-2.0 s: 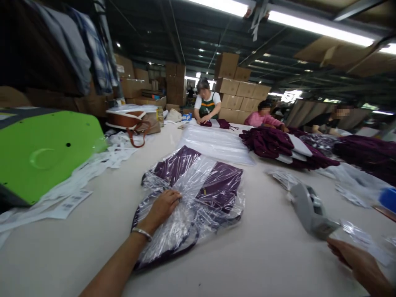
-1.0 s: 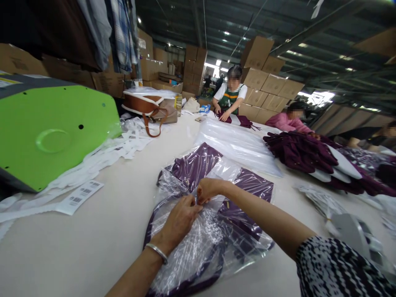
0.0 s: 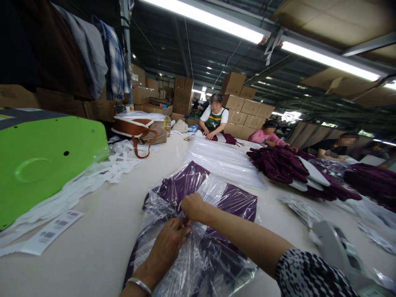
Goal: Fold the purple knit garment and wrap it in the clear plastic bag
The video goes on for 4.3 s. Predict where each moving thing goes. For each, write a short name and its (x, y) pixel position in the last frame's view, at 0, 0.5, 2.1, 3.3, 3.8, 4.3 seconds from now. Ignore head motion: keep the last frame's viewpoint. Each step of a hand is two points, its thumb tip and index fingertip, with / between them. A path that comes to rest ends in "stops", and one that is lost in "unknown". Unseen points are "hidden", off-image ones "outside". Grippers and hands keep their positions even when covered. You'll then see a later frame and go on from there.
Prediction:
purple garment in clear plastic bag: (198, 231) (196, 233) (197, 233) (208, 217) (203, 211) (211, 213)
right hand: (185, 224)/(185, 213) (177, 196)/(181, 184) (277, 274)/(273, 266) (259, 267)/(259, 257) (258, 276)/(247, 256) (254, 274)/(243, 260)

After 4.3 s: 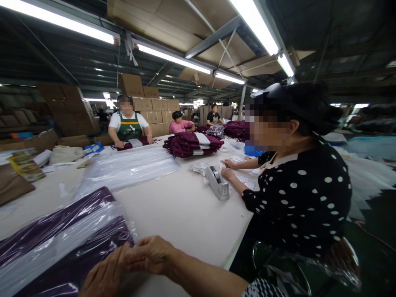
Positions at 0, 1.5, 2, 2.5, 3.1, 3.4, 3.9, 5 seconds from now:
purple garment in clear plastic bag: (62, 246) (57, 245) (54, 247) (12, 291) outside outside outside outside
left hand: (113, 273)/(127, 248) (97, 277)/(109, 258) (95, 278)/(106, 257) (97, 267)/(108, 255) (106, 263)/(114, 257) (109, 263)/(116, 254) (111, 260)/(119, 252) (112, 270)/(107, 273)
right hand: (126, 256)/(133, 250) (223, 174)/(225, 176) unknown

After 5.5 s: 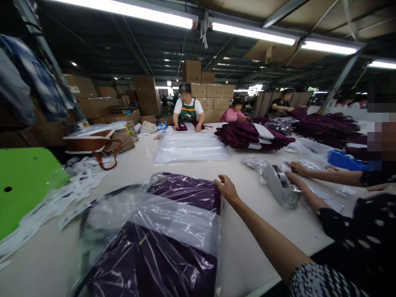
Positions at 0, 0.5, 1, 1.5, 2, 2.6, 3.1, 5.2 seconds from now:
purple garment in clear plastic bag: (162, 233) (147, 203) (143, 203) (145, 201) (140, 202) (130, 202) (129, 201) hidden
right hand: (215, 180)/(217, 176) (202, 214)/(200, 213) (199, 238)/(196, 235) (193, 222)/(190, 211) (173, 233)/(165, 236) (155, 232)/(146, 236) (152, 238)/(147, 246) (303, 201)/(307, 206)

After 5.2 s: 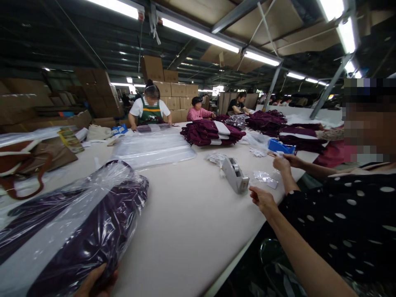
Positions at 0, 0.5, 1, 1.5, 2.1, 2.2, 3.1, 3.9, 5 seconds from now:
purple garment in clear plastic bag: hidden (53, 239) (35, 249) (33, 251) (30, 254) (26, 257) (32, 254) (28, 253) (37, 247)
right hand: (248, 186)/(251, 190) (195, 210)/(198, 214) (107, 256)/(123, 259) (117, 259)/(129, 260) (113, 254)/(119, 254) (102, 257)/(108, 257) (103, 261)/(123, 259) (105, 278)/(105, 277) (92, 273)/(97, 260)

